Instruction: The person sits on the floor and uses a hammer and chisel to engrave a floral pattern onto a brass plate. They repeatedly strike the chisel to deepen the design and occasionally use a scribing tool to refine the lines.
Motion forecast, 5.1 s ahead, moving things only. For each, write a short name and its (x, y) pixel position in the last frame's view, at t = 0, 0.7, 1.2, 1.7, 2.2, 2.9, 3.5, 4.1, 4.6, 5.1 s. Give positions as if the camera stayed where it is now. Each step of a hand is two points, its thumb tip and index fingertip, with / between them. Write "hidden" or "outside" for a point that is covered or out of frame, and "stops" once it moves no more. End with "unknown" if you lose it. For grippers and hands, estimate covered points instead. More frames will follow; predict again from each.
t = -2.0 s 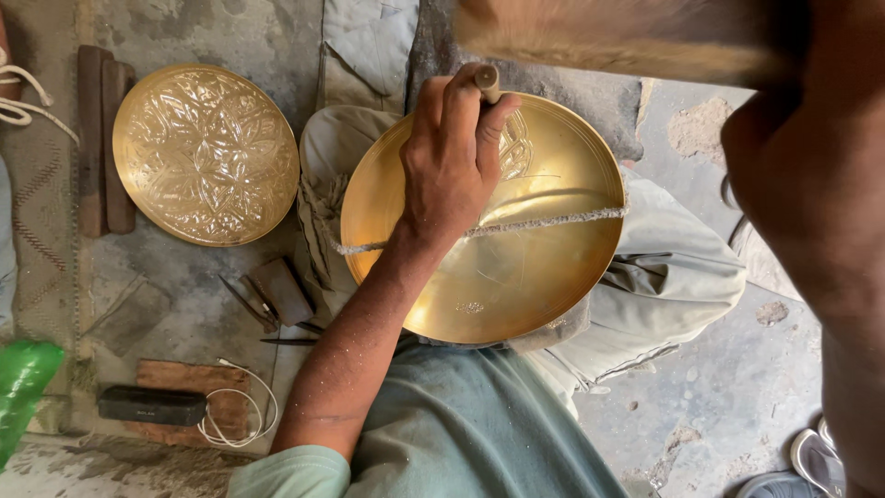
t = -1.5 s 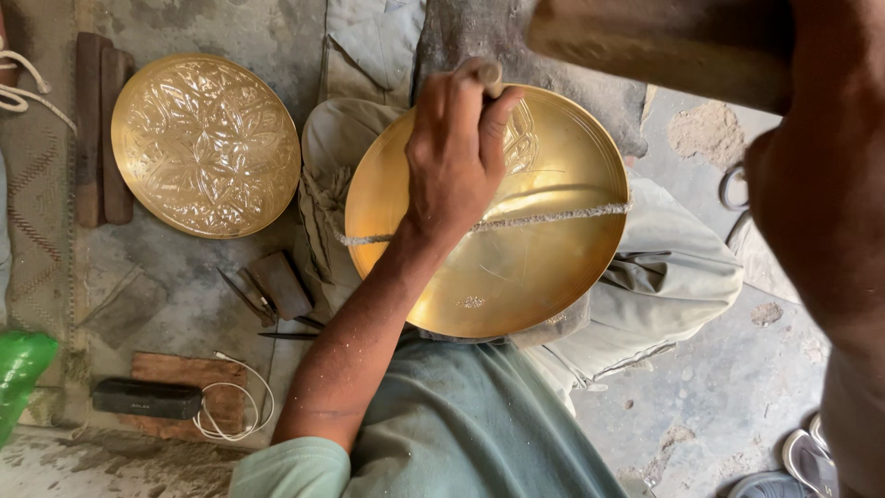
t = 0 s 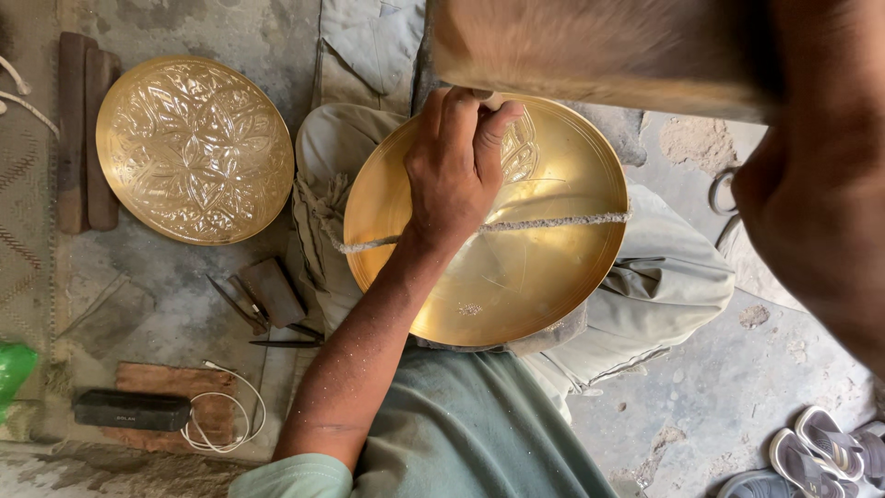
flat wooden mallet stick: (678, 53) (803, 34) (699, 46) (806, 38) (814, 34) (719, 32) (697, 43) (693, 42) (728, 25) (716, 24)
right hand: (795, 115)/(777, 56) (789, 97)/(772, 38) (781, 84)/(764, 26) (763, 76)/(760, 32) (783, 92)/(780, 48) (789, 83)/(784, 35) (788, 81)/(783, 32) (785, 87)/(779, 36) (784, 86)/(777, 31) (783, 70)/(775, 13)

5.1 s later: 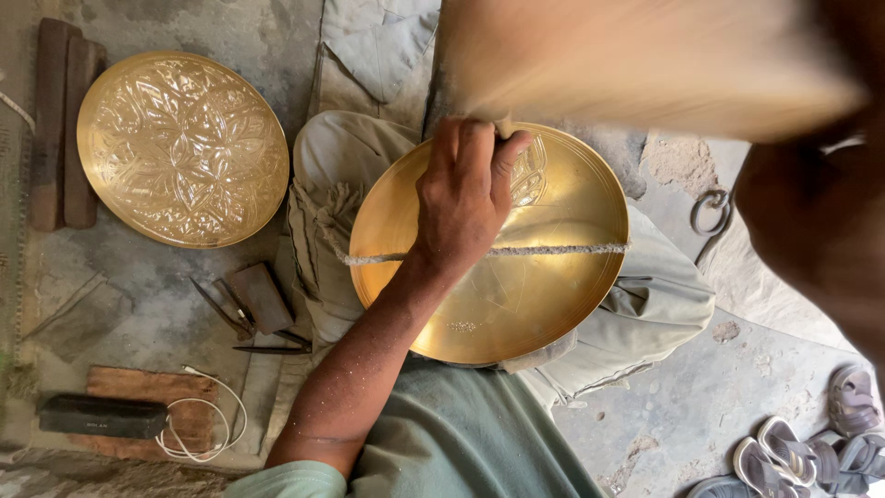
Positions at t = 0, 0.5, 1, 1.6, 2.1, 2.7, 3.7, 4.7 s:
flat wooden mallet stick: (719, 69) (695, 74) (692, 72) (818, 62) (814, 62) (687, 80) (670, 79) (672, 79)
left hand: (525, 136)/(501, 110) (521, 141)/(496, 123) (521, 141)/(499, 121) (523, 136)/(495, 122) (519, 141)/(493, 122) stops
right hand: (778, 117)/(775, 66) (778, 124)/(775, 70) (774, 131)/(770, 79) (771, 132)/(766, 77) (768, 128)/(763, 73) (770, 143)/(764, 86) (761, 137)/(750, 79) (756, 146)/(744, 86)

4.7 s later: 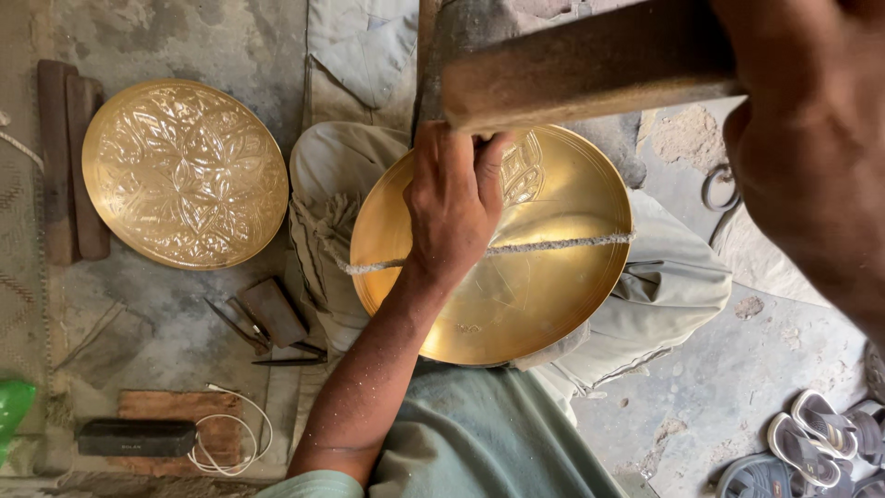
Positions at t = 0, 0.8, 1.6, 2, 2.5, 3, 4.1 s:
flat wooden mallet stick: (664, 55) (752, 162) (641, 308) (640, 307) (685, 254) (773, 103) (749, 70)
metal engraving chisel: hidden (379, 142) (268, 257) (431, 161) (479, 83) hidden (486, 91)
left hand: (504, 135)/(476, 117) (405, 151)/(388, 144) (287, 259)/(261, 236) (448, 155)/(437, 132) (509, 96)/(482, 99) (511, 103)/(497, 94) (517, 101)/(495, 107)
right hand: (760, 116)/(740, 56) (764, 214)/(793, 174) (617, 300)/(634, 292) (615, 298)/(629, 295) (644, 266)/(672, 248) (733, 65)/(705, 30) (857, 136)/(840, 59)

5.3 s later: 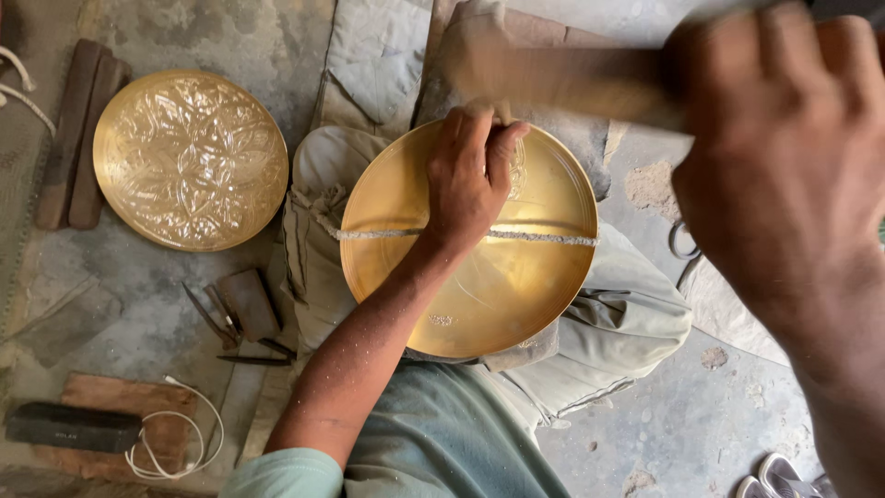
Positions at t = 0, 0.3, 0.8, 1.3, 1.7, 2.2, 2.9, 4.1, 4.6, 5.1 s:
flat wooden mallet stick: (657, 86) (661, 102) (681, 111) (645, 105) (647, 99) (638, 104) (687, 230) (707, 245) (645, 205) (689, 234)
metal engraving chisel: (499, 115) (504, 131) hidden hidden hidden hidden (549, 123) (534, 131) (540, 145) (545, 143)
left hand: (522, 122)/(501, 114) (520, 133)/(505, 125) (500, 120)/(484, 96) (499, 138)/(492, 124) (515, 133)/(501, 126) (517, 124)/(502, 113) (525, 140)/(553, 100) (515, 138)/(558, 107) (517, 149)/(551, 129) (517, 152)/(555, 121)
right hand: (759, 123)/(742, 62) (757, 135)/(730, 71) (749, 152)/(767, 66) (726, 133)/(701, 62) (726, 135)/(711, 63) (732, 136)/(701, 65) (641, 259)/(690, 249) (670, 270)/(686, 243) (665, 257)/(671, 224) (656, 258)/(667, 225)

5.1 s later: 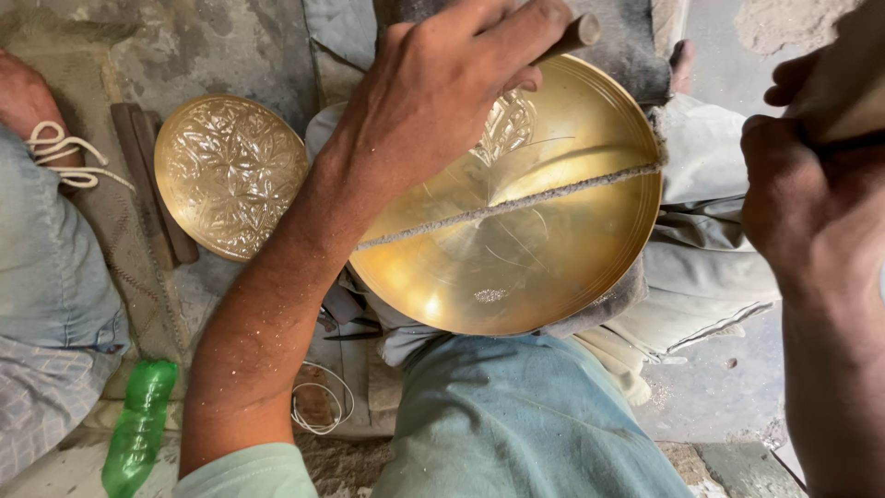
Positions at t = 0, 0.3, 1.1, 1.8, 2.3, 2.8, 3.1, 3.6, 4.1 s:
flat wooden mallet stick: (846, 90) (746, 65) (746, 68) (750, 59) (727, 50) (705, 41) (691, 36) (618, 49) hidden
metal engraving chisel: (561, 43) (555, 42) (545, 47) (559, 47) (420, 65) (465, 61) stops
left hand: (528, 67)/(564, 6) (524, 74)/(543, 20) (503, 69)/(534, 29) (520, 73)/(552, 31) (442, 63)/(420, 53) (499, 60)/(475, 47) (488, 64)/(474, 43) (487, 54)/(485, 64) (505, 71)/(484, 67)
right hand: (788, 141)/(801, 88) (788, 144)/(784, 114) (780, 143)/(787, 106) (765, 135)/(779, 94) (783, 145)/(805, 102) (779, 140)/(812, 91) (784, 138)/(818, 88) (774, 145)/(817, 91) (765, 133)/(815, 73)

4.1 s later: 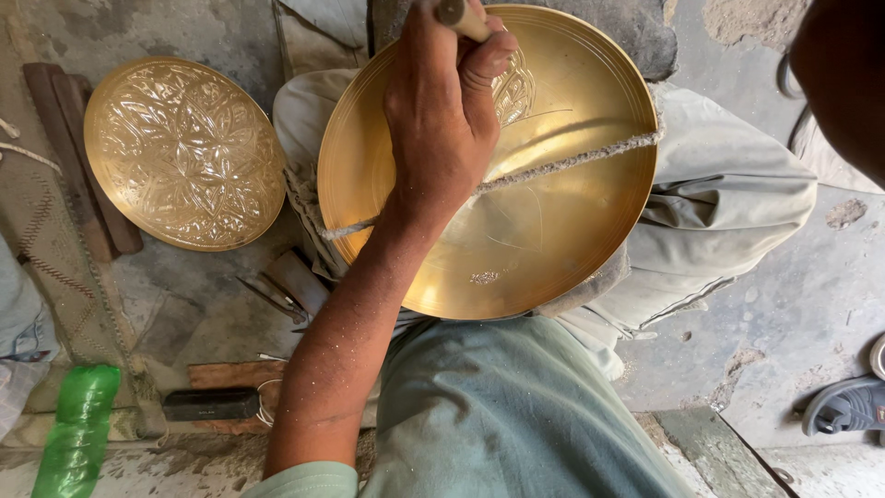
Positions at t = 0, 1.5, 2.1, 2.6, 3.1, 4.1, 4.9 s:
flat wooden mallet stick: hidden (741, 243) (657, 288) (569, 337) stops
metal engraving chisel: (467, 22) (265, 201) (548, 329) (588, 252) (593, 244) (592, 253) (614, 249)
left hand: (507, 36)/(483, 32) (295, 205)/(271, 181) (480, 358)/(451, 326) (479, 331)/(438, 270) (496, 312)/(506, 266) (318, 312)/(318, 299) (471, 315)/(474, 283)
right hand: (747, 111)/(796, 52) (684, 242)/(702, 234) (503, 320)/(495, 296) (553, 243)/(561, 228) (555, 233)/(564, 224) (552, 239)/(561, 233) (583, 235)/(590, 231)

